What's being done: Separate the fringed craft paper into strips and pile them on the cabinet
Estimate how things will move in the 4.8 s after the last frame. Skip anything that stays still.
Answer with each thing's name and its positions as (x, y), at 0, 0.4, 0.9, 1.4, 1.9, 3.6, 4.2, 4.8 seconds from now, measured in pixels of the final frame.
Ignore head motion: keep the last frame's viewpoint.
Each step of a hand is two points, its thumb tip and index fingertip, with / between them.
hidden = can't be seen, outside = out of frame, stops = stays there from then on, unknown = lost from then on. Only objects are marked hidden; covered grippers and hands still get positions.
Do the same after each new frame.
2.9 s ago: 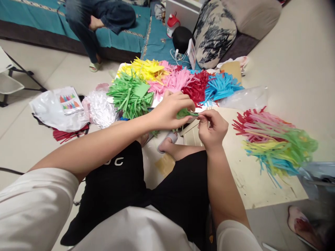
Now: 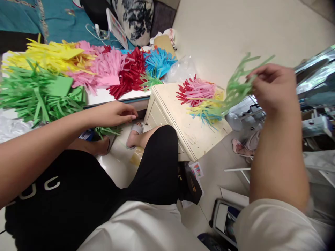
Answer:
light green fringed paper sheet: (238, 87) (193, 123) (191, 130) (197, 132) (201, 138) (198, 135) (191, 131) (198, 136)
left hand: (137, 120)/(135, 120) (193, 122)/(197, 102) (180, 111)/(174, 111) (167, 104)/(171, 103) (183, 137)/(175, 136) (179, 138)/(187, 133) (161, 93)/(162, 89) (179, 134)/(180, 137)
right hand: (228, 89)/(230, 91) (207, 110)/(206, 107) (197, 122)/(204, 109) unknown

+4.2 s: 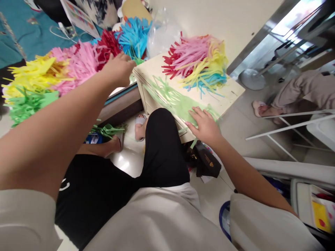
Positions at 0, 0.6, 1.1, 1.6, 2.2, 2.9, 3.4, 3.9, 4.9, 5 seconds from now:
light green fringed paper sheet: (183, 106) (191, 111) (195, 112) (197, 110) (188, 110) (189, 111) (187, 112) (185, 109) (191, 111) (189, 109)
left hand: (142, 74)/(143, 70) (176, 114)/(179, 117) (179, 112)/(178, 115) (179, 110)/(176, 115) (174, 108)/(175, 111) (178, 105)/(174, 106) (174, 103)/(170, 106) (190, 130)/(192, 117) stops
right hand: (186, 122)/(186, 112) (204, 122)/(198, 123) (209, 116)/(207, 105) (241, 117)/(244, 111) (198, 112)/(202, 119) (199, 113)/(204, 118) (198, 113)/(203, 118) (198, 113)/(203, 118) (205, 107)/(203, 107) (202, 114)/(196, 109)

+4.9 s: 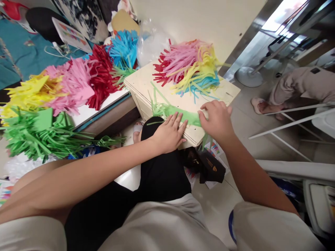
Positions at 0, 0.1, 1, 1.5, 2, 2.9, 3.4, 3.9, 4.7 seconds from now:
light green fringed paper sheet: (186, 116) (184, 115) (186, 118) (180, 117) (182, 118) (182, 117) (181, 115) (179, 120) (180, 119)
left hand: (185, 138)/(185, 120) (185, 138)/(187, 121) (169, 119)/(170, 122) (170, 115)/(168, 119) (171, 112)/(169, 112) (171, 111)/(176, 110) (168, 116)/(170, 118) (167, 114)/(167, 119) (167, 112)/(166, 113)
right hand: (200, 112)/(198, 112) (196, 119)/(190, 114) (196, 131)/(194, 124) (188, 121)/(187, 126) (192, 118)/(195, 125) (192, 116)/(192, 116) (184, 128)/(184, 115) (187, 126)/(187, 129) (192, 122)/(194, 127)

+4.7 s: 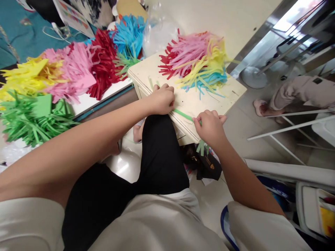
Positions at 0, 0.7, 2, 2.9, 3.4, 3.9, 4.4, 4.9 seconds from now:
light green fringed paper sheet: (184, 115) (182, 114) (183, 117) (184, 116) (186, 119) (181, 123) (74, 145) (57, 131)
left hand: (171, 107)/(169, 108) (172, 106)/(175, 106) (171, 109)/(173, 111) (181, 107)/(180, 102) (174, 114)/(176, 117) (171, 117)/(170, 122) (27, 129)/(70, 113) (32, 119)/(42, 112)
right hand: (196, 119)/(197, 124) (196, 121)/(189, 118) (194, 120)/(192, 124) (195, 119)/(195, 121) (183, 124)/(183, 118) (186, 124)/(184, 127) (49, 116)/(85, 107) (17, 106)/(51, 91)

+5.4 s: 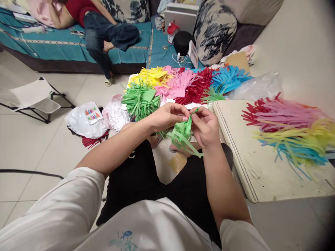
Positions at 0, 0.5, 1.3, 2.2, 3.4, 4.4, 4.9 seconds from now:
light green fringed paper sheet: (183, 132) (177, 132) (179, 133) (177, 135) (177, 137) (167, 133) (165, 126)
left hand: (194, 121)/(188, 118) (193, 122)/(186, 123) (195, 119)/(186, 116) (191, 128)/(184, 119) (195, 126)/(191, 129) (182, 129)/(176, 132) (175, 123)/(169, 127)
right hand: (189, 112)/(191, 113) (188, 116)/(192, 115) (185, 113)/(188, 103) (190, 126)/(188, 117) (191, 116)/(198, 114) (225, 102)/(222, 109) (251, 94)/(248, 94)

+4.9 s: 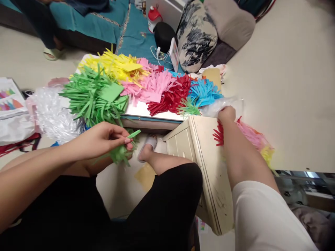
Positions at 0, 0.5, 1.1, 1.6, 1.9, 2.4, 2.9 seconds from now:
light green fringed paper sheet: (122, 149) (129, 149) (127, 159) (132, 163) (131, 164) (131, 167) (129, 162)
left hand: (138, 147)/(131, 149) (152, 141)/(143, 141) (144, 139)/(145, 145) (148, 141)/(150, 147) (147, 143)/(151, 147) (149, 143)/(149, 149) (149, 146)/(147, 146)

